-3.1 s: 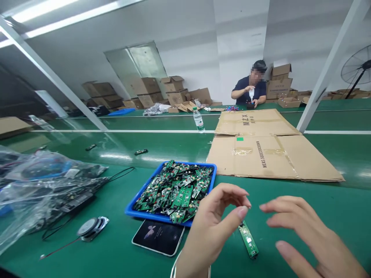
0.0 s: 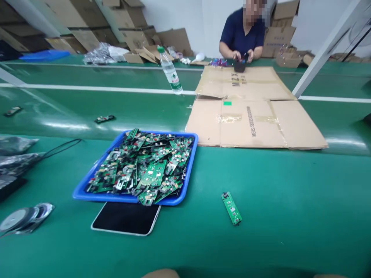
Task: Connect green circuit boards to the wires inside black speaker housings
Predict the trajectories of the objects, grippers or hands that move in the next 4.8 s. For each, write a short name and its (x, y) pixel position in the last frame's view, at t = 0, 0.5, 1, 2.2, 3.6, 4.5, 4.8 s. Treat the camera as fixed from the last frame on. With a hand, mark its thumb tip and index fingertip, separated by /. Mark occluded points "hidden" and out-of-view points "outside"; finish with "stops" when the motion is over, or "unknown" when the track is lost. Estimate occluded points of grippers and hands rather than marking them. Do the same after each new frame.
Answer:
narrow green circuit board: (232, 208) (232, 208) (232, 208) (215, 171) (225, 200) (226, 220) (222, 219)
black speaker housing with wires: (239, 65) (239, 65) (239, 65) (245, 136) (280, 230) stops

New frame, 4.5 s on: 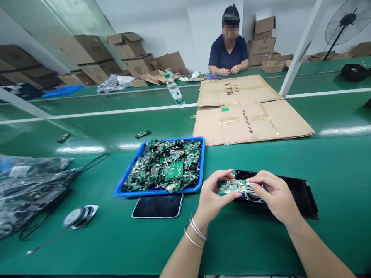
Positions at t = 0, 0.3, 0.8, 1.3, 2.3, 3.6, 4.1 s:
narrow green circuit board: (234, 187) (231, 186) (237, 189) (238, 191) (252, 219) (259, 197) (258, 192)
left hand: (241, 195)/(232, 171) (235, 192)/(222, 171) (246, 202)/(237, 178) (247, 202)/(243, 182) (253, 215)/(247, 211) (263, 200)/(267, 193) (262, 196)/(257, 190)
right hand: (250, 183)/(246, 184) (249, 184)/(244, 185) (248, 187)/(241, 187) (249, 187)/(242, 192) (273, 192)/(266, 192) (268, 197)/(265, 195) (267, 194)/(264, 181)

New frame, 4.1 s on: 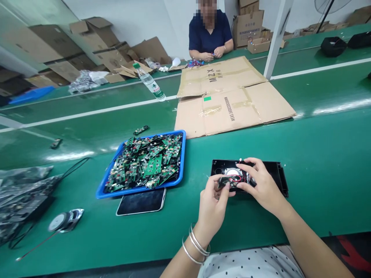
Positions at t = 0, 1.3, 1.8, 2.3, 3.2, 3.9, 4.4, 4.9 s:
narrow green circuit board: (230, 181) (234, 180) (234, 181) (234, 182) (233, 179) (233, 180) (233, 182) (237, 182)
left hand: (229, 185)/(227, 179) (236, 185)/(234, 178) (234, 186)/(237, 179) (234, 187)/(238, 180) (235, 184)/(231, 178) (235, 185)/(234, 178) (236, 187)/(236, 179) (240, 187)/(242, 174)
right hand: (238, 182)/(236, 169) (245, 181)/(243, 187) (243, 185)/(243, 178) (243, 183)/(242, 177) (245, 181)/(243, 185) (245, 181)/(242, 186) (243, 182)/(239, 177) (243, 181)/(236, 176)

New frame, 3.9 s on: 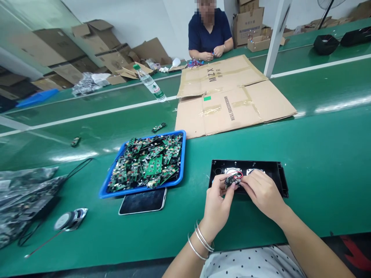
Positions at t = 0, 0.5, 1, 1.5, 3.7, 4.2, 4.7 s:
narrow green circuit board: (233, 179) (233, 182) (237, 181) (249, 175) hidden outside hidden
black speaker housing with wires: (249, 178) (249, 178) (249, 178) (249, 178) hidden outside outside
narrow green circuit board: (158, 127) (158, 127) (158, 127) (158, 127) (173, 106) (228, 156) (220, 166)
left hand: (234, 185)/(233, 177) (235, 187)/(235, 179) (239, 187)/(241, 174) (249, 183)/(246, 171) (178, 120)/(176, 116) (225, 175)/(227, 160) (223, 179)/(225, 165)
right hand: (244, 181)/(241, 186) (242, 182)/(238, 177) (242, 181)/(236, 175) (246, 180)/(242, 175) unknown

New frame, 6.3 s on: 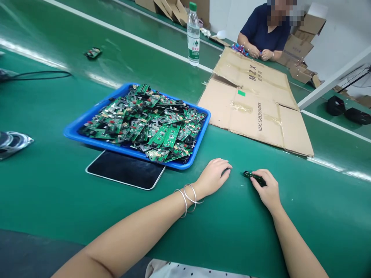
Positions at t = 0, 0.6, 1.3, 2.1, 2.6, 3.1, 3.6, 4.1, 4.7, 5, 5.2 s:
narrow green circuit board: (254, 178) (254, 178) (261, 175) (251, 180) (242, 179) (249, 171) (249, 172) (249, 172) (250, 173) (252, 174) (268, 171)
right hand: (253, 177)/(252, 175) (254, 178)/(251, 175) (262, 176)/(261, 173) (260, 179)/(254, 175) (245, 190)/(241, 181) (257, 178)/(251, 175) (256, 177)/(251, 170) (257, 178)/(250, 172) (257, 178)/(250, 173) (260, 179)/(252, 175) (270, 176)/(267, 170)

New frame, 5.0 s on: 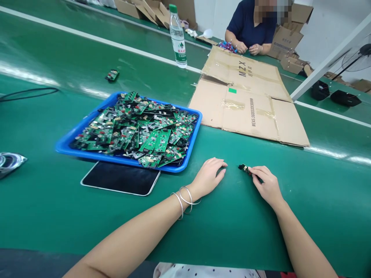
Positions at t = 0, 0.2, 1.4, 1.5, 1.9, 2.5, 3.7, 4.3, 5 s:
narrow green circuit board: (247, 170) (263, 166) (257, 166) (253, 165) (251, 166) (253, 165) (246, 168) stops
right hand: (255, 174)/(247, 171) (265, 170)/(262, 165) (264, 172)/(257, 166) (261, 171)/(254, 165) (260, 172)/(250, 166) (259, 170)/(252, 164) (253, 174)/(244, 167) (255, 174)/(246, 167) (255, 176)/(246, 168)

